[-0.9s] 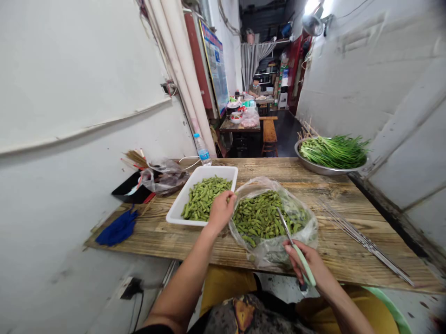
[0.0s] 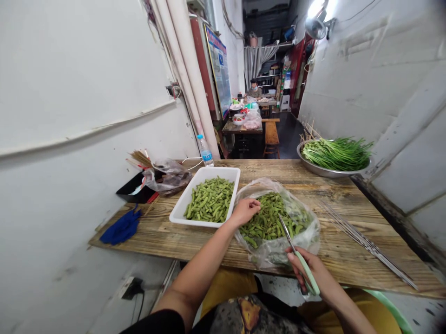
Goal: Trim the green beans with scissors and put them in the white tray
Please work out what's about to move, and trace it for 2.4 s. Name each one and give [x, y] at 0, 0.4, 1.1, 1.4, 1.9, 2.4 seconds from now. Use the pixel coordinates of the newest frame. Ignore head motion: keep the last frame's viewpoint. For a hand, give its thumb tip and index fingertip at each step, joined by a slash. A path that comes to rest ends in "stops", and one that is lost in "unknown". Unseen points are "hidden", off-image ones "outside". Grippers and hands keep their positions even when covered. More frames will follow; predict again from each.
scissors with pale green handles: [295, 252] [292, 246] [292, 247] [292, 246] [291, 244] [295, 248]
green bean pod: [259, 206] [272, 216] [275, 225] [272, 218] [271, 223] hidden
left hand: [261, 210]/[262, 210] [274, 217]/[272, 216] [280, 221]/[274, 219] [272, 210]/[264, 211] [272, 214]/[264, 218] [253, 222]/[256, 216]
right hand: [288, 254]/[284, 251] [283, 247]/[279, 242] [283, 249]/[280, 246] [285, 246]/[279, 244] [281, 242]/[281, 249] [289, 249]/[283, 246]

